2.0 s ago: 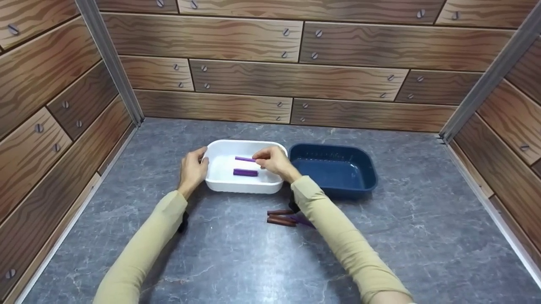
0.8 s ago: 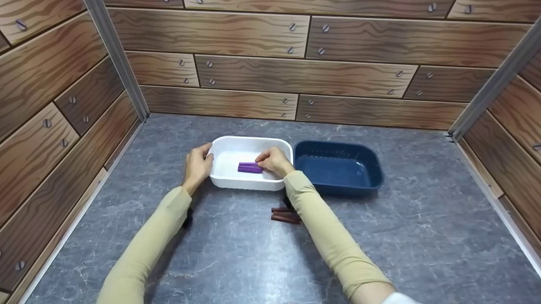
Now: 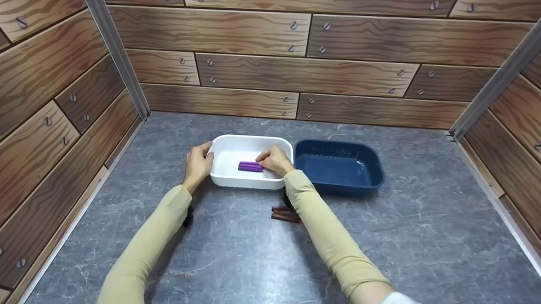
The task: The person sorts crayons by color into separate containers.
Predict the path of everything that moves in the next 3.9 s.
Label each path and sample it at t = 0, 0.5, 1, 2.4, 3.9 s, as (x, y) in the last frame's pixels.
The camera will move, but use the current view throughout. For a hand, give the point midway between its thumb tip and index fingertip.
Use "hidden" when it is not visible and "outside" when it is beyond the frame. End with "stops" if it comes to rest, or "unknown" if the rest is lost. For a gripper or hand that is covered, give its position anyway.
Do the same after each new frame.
right hand: (267, 167) (265, 162) (266, 157) (297, 168) (319, 190)

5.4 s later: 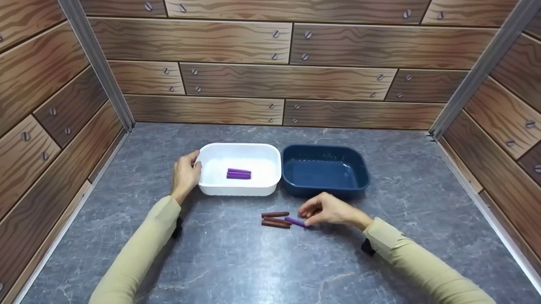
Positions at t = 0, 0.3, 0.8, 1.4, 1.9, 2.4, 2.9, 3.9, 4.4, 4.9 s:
purple crayon: (298, 223) (298, 223) (297, 222) (298, 221) (299, 222) (297, 219) (299, 215) (279, 201) (267, 193) (262, 187)
right hand: (309, 221) (310, 224) (310, 227) (312, 227) (313, 226) (313, 223) (314, 219) (297, 206) (286, 198) (280, 192)

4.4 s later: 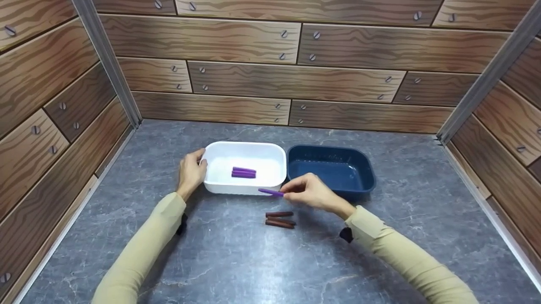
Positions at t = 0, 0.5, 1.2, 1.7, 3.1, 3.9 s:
purple crayon: (271, 193) (266, 187) (256, 166) (249, 160) (245, 166) (244, 167)
right hand: (290, 199) (285, 192) (275, 171) (267, 165) (263, 170) (262, 171)

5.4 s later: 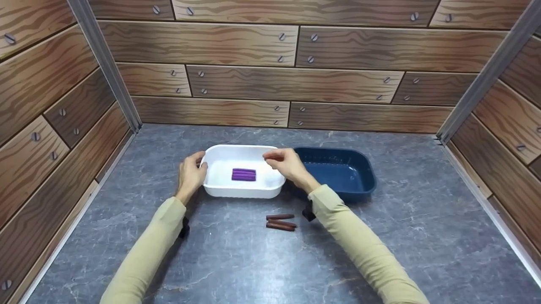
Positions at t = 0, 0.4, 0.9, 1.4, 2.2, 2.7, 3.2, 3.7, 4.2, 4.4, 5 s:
left hand: (215, 161) (217, 159) (230, 158) (252, 164) (278, 190) (278, 207) (277, 217) (279, 221) (279, 221) (280, 220) (282, 213)
right hand: (273, 163) (290, 163) (319, 162) (347, 161) (375, 161) stops

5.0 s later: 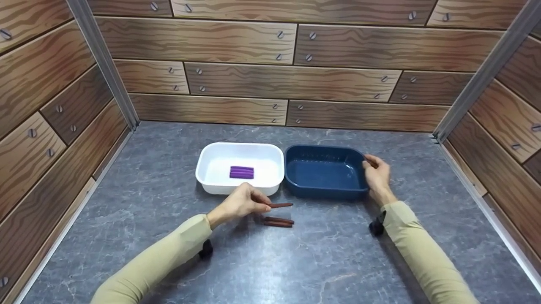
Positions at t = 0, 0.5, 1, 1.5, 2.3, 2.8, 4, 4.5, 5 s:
brown crayon: (280, 205) (289, 196) (302, 179) (313, 170) (331, 167) (330, 171) (327, 179) stops
left hand: (280, 211) (287, 202) (299, 186) (311, 177) (328, 171) (328, 176) (326, 182) stops

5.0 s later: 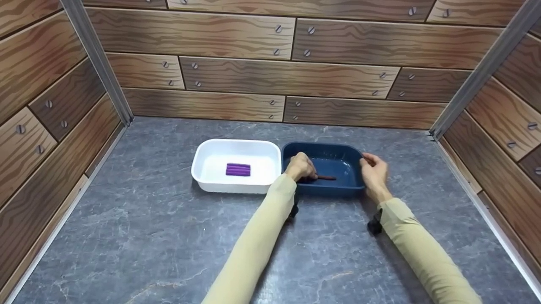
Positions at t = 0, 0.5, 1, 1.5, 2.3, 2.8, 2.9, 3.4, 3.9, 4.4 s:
left hand: (324, 179) (323, 179) (330, 167) (320, 165) (301, 193) (288, 204) (285, 204) (280, 211) (277, 218) (277, 220)

